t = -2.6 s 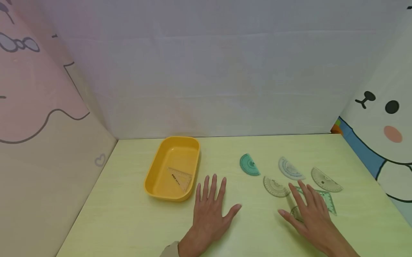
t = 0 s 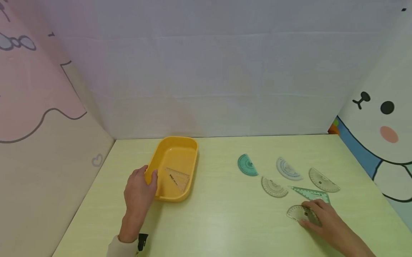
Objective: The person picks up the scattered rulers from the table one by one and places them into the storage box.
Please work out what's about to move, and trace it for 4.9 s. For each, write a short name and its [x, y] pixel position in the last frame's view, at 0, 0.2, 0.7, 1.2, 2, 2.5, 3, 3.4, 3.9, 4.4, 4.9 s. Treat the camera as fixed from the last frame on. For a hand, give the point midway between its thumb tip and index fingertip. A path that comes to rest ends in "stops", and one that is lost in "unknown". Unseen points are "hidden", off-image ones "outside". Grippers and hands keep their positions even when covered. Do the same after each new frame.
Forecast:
yellow plastic storage box: [172, 168] [172, 168] [172, 169] [172, 169] [174, 171] [178, 172] [182, 174] [184, 175] [186, 177] [187, 179] [189, 181]
left hand: [150, 169] [147, 170] [145, 176] [144, 176] [146, 179] [150, 180] [154, 183] [157, 185] [159, 188] [160, 191] [161, 193]

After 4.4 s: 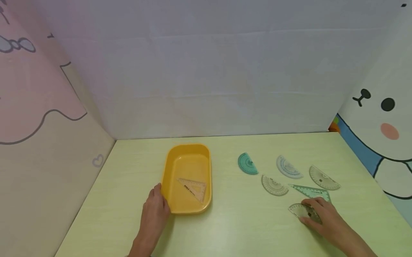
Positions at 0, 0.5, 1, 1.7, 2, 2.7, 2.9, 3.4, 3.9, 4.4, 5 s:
clear protractor with black markings: [305, 213] [305, 213] [305, 213] [305, 214] [305, 214] [306, 214] [306, 214] [305, 216] [304, 215] [299, 213] [294, 209]
right hand: [299, 212] [299, 211] [299, 213] [304, 214] [304, 214] [304, 214] [306, 213] [308, 209] [306, 209] [302, 207] [296, 199]

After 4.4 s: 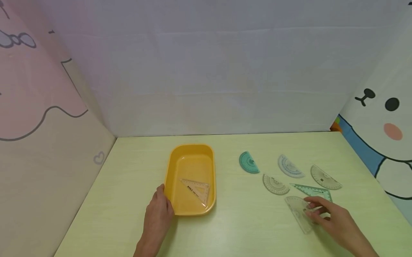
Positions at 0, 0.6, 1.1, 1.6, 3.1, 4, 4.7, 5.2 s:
clear protractor with black markings: [301, 213] [296, 209] [285, 203] [281, 198] [256, 187] [243, 181] [232, 182] [222, 181]
right hand: [304, 207] [297, 198] [288, 193] [285, 188] [259, 178] [246, 175] [234, 176] [224, 176]

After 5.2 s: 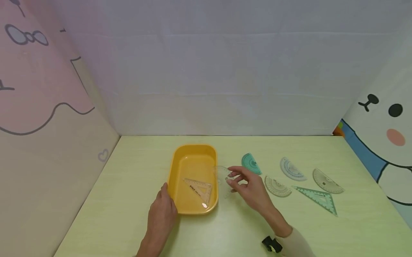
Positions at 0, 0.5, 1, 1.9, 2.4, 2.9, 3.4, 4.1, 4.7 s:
clear protractor with black markings: [224, 181] [215, 182] [205, 185] [192, 191] [189, 195] stops
right hand: [227, 176] [218, 177] [208, 180] [194, 186] [190, 190] [190, 192] [190, 193] [191, 192] [193, 193]

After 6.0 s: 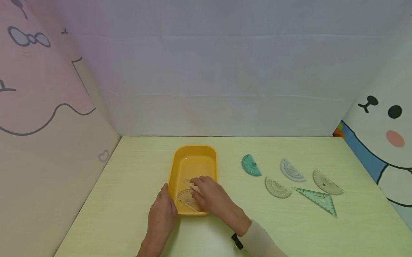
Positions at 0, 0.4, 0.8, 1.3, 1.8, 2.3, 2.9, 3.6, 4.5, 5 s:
right hand: [191, 188] [197, 184] [206, 180] [216, 178] [224, 177] [229, 177] [236, 173] [242, 168] [248, 166] [250, 165]

